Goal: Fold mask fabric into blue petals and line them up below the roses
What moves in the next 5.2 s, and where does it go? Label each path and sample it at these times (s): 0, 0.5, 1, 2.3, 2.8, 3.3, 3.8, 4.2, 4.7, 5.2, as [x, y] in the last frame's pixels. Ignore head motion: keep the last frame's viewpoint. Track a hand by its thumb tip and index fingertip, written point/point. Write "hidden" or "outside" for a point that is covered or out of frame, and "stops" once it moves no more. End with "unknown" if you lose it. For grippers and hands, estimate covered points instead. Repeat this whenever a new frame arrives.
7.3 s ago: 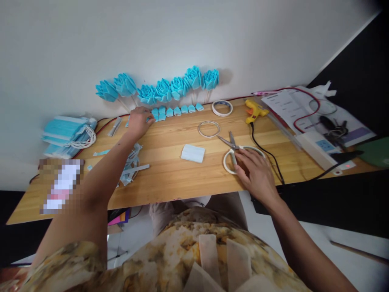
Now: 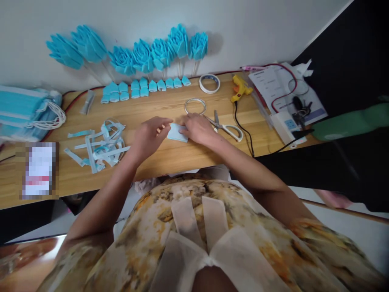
stack of pale blue mask fabric pieces: [177, 133] [179, 133] [173, 126] [179, 126] [181, 125] [176, 121] [172, 119] stops
left hand: [169, 126]/[173, 122] [178, 128]/[176, 114] [170, 124]/[164, 103] [173, 117]/[168, 109] [175, 118]/[176, 124] [167, 112]/[167, 118] [167, 111]/[167, 114] [168, 112]/[168, 114] [161, 108]/[164, 114] [163, 110]/[165, 112]
right hand: [182, 129]/[183, 127] [187, 129]/[183, 122] [206, 127]/[198, 121] [186, 117]/[187, 124] [186, 117]/[189, 122] [192, 116]/[191, 118] [181, 117]/[182, 113] [181, 115]/[182, 112] [187, 114]/[189, 115] [180, 118]/[181, 105]

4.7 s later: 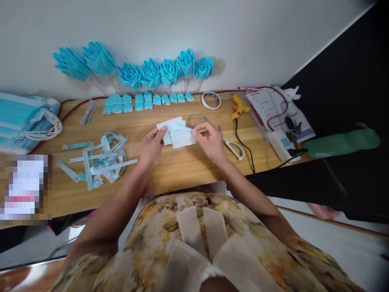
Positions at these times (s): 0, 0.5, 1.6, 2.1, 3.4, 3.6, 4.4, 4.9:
stack of pale blue mask fabric pieces: [177, 132] [177, 134] [178, 134] [174, 136] [175, 134] [178, 133] [185, 136] [179, 154]
left hand: [168, 125]/[169, 129] [170, 127]/[170, 128] [172, 129]/[171, 128] [169, 127]/[167, 129] [170, 126]/[168, 127] [168, 126]/[167, 127] [182, 136]/[181, 129] [77, 73]/[50, 39]
right hand: [193, 131]/[194, 132] [189, 137]/[188, 124] [193, 130]/[193, 132] [189, 137]/[187, 142] [186, 133]/[185, 131] [192, 131]/[190, 129] [188, 132]/[192, 119] [184, 150]/[183, 139]

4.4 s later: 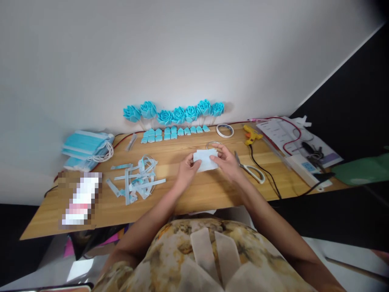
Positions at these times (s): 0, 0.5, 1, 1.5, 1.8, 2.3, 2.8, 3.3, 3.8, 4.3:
stack of pale blue mask fabric pieces: [205, 160] [199, 177] [199, 177] [201, 179] [204, 178] [207, 178] [215, 158] [204, 161] [199, 163] [203, 165]
left hand: [204, 159]/[202, 153] [135, 118]/[126, 102] [160, 120]/[162, 101] [180, 121]/[182, 102] [195, 115]/[198, 96] [220, 119]/[230, 114] [204, 145]/[203, 146] [200, 158]/[197, 154] [192, 161]/[192, 150] [191, 160]/[191, 150]
right hand: [209, 156]/[211, 146] [205, 172]/[203, 163] [206, 173]/[202, 164] [205, 174]/[200, 165] [205, 174]/[199, 166] [205, 173]/[199, 165] [214, 154]/[214, 141] [204, 159]/[201, 149] [224, 180]/[222, 169] [229, 162]/[225, 152]

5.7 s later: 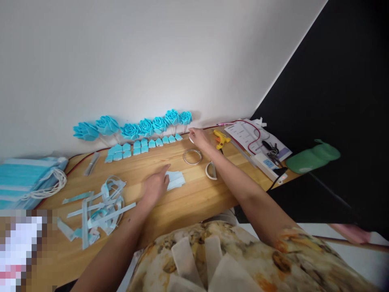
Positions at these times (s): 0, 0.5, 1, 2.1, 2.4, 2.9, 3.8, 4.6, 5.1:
blue fabric rose on a wire stem: [185, 118] [187, 115] [188, 109] [196, 111] [196, 112] [213, 114] [191, 112] [187, 113] [187, 113]
right hand: [189, 134]/[187, 131] [183, 125]/[185, 127] [186, 121]/[186, 121] [190, 122]/[191, 124] [191, 123]/[191, 123] [196, 123]/[198, 122] [190, 126]/[185, 125] [193, 133]/[188, 132] [209, 179]/[208, 171]

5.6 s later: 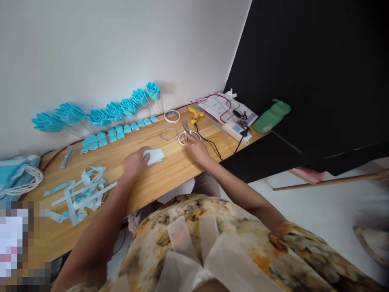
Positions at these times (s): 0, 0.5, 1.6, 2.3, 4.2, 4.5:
black glue gun cord with plug: [219, 155] [219, 155] [219, 155] [219, 155] [223, 101] [214, 81]
left hand: [147, 153]/[146, 148] [149, 153]/[147, 148] [141, 154]/[141, 146] [178, 150]/[183, 145] [228, 74]/[232, 77] [217, 59]/[221, 53]
right hand: [186, 145]/[181, 145] [209, 148]/[205, 141] [204, 148]/[199, 143] [255, 137]/[257, 131] [285, 50]/[293, 47] [251, 78]/[259, 75]

